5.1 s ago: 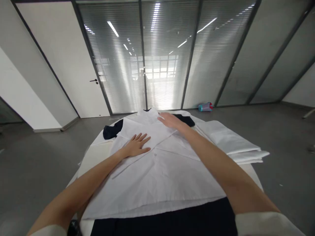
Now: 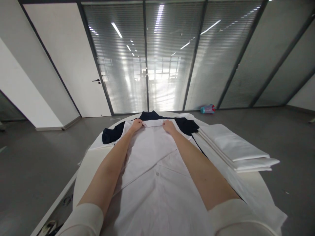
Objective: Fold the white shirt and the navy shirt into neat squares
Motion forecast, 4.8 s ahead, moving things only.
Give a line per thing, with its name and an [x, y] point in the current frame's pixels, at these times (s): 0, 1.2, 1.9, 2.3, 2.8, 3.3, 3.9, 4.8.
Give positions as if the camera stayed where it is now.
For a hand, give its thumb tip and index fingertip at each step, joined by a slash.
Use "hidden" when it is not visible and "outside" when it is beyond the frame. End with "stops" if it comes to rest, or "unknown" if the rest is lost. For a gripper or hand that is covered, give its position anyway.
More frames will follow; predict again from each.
white button-up shirt: [157, 170] [160, 175] [160, 175] [160, 175] [156, 169] [152, 171] [148, 172] [144, 170]
left hand: [142, 123]/[145, 125] [171, 130]/[173, 129] [216, 182]/[219, 182] [228, 203]/[234, 196] [220, 218]/[219, 220] outside/[186, 233] outside outside
right hand: [162, 125]/[162, 124] [177, 114]/[176, 117] [184, 120]/[182, 121] [183, 121]/[181, 121] [186, 123]/[188, 124] [171, 126]/[172, 128] [156, 125]/[156, 126] [153, 124]/[154, 123]

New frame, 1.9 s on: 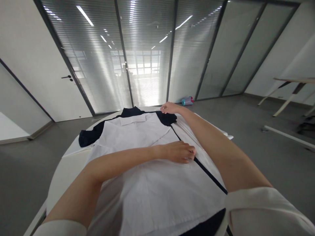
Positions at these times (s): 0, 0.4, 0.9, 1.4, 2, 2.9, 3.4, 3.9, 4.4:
white button-up shirt: [143, 165] [143, 165] [137, 160] [134, 163] [130, 165] [124, 164] [122, 165] stops
left hand: [189, 161]/[191, 161] [197, 176]/[201, 169] [188, 188]/[188, 190] [172, 208]/[162, 207] [150, 230]/[150, 224] outside [152, 197]/[160, 178] [156, 220]/[166, 194] [169, 228]/[181, 197]
right hand: [163, 112]/[161, 113] [162, 113]/[160, 113] [164, 115]/[167, 116] [152, 119]/[153, 121] [138, 120]/[138, 121] [135, 119]/[136, 118] [124, 123]/[130, 120] [128, 117]/[131, 113] [132, 127]/[135, 122]

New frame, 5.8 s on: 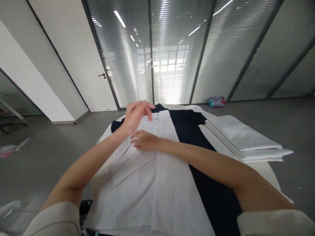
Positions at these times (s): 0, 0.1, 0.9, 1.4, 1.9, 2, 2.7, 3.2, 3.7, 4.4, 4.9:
white button-up shirt: [149, 159] [149, 159] [149, 158] [160, 156] [161, 156] [163, 154] stops
left hand: [145, 101]/[154, 110] [141, 101]/[143, 105] [133, 122]/[131, 121] [135, 112]/[134, 113] [156, 117]/[155, 116] [157, 118]/[155, 118] [157, 117]/[157, 116] [163, 118]/[164, 120] [165, 126]/[161, 130] [169, 125]/[162, 130] [172, 130]/[165, 130]
right hand: [133, 146]/[131, 145] [120, 169]/[118, 169] [96, 203]/[99, 205] [142, 202]/[154, 207] [174, 226]/[181, 226] [178, 231]/[182, 226] [193, 228]/[193, 231] [179, 214]/[171, 203] [184, 192]/[172, 184] [192, 232]/[186, 226] [188, 235]/outside

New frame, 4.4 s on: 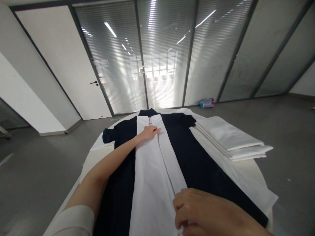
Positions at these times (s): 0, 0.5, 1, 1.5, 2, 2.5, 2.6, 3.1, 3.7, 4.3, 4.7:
left hand: [161, 129]/[154, 135] [164, 134]/[158, 135] [161, 136]/[163, 132] [161, 139]/[164, 132] [162, 139]/[164, 133] [158, 134]/[159, 128] [157, 135]/[158, 129] [150, 125]/[152, 119] [150, 122]/[151, 119] [150, 118]/[150, 115] [162, 122]/[161, 120]
right hand: outside/[179, 235] outside outside/[148, 191] [130, 206]/[125, 177] [121, 232]/[118, 187] outside/[112, 202] unknown

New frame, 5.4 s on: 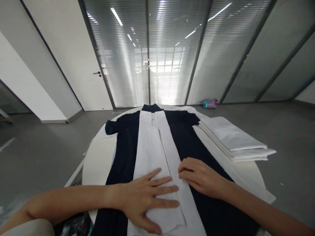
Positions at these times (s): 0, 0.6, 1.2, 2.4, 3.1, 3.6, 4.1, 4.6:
white button-up shirt: [157, 155] [157, 155] [157, 155] [157, 141] stops
left hand: outside/[181, 205] [126, 193]/[151, 192] [135, 207]/[156, 189] [145, 143]/[146, 144] [142, 159]/[138, 142] [151, 146]/[155, 138] [158, 156]/[157, 142] [141, 170]/[149, 165]
right hand: [183, 174]/[181, 180] [193, 185]/[181, 184] [189, 189]/[177, 181] [172, 145]/[170, 149] [178, 157]/[176, 150] [163, 148]/[160, 139] [158, 156]/[158, 142] [181, 168]/[177, 167]

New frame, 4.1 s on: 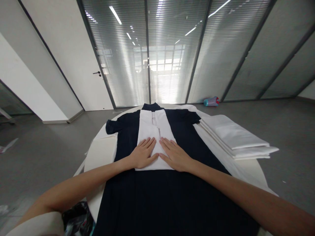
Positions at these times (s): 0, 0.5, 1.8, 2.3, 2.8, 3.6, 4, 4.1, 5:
white button-up shirt: [157, 141] [157, 141] [158, 156] [158, 156] [158, 156] [159, 162] [159, 161] [159, 161] [158, 164]
left hand: [158, 154]/[158, 141] [142, 169]/[150, 164] [157, 156]/[164, 145] [145, 115]/[141, 115] [147, 121]/[144, 120] [141, 142]/[141, 138] [147, 145]/[147, 142] stops
right hand: [159, 155]/[158, 141] [182, 167]/[178, 165] [168, 154]/[164, 147] [162, 121]/[167, 117] [162, 121]/[165, 118] [171, 144]/[167, 140] [173, 143]/[170, 143] [173, 144]/[170, 143] [180, 141]/[171, 141]

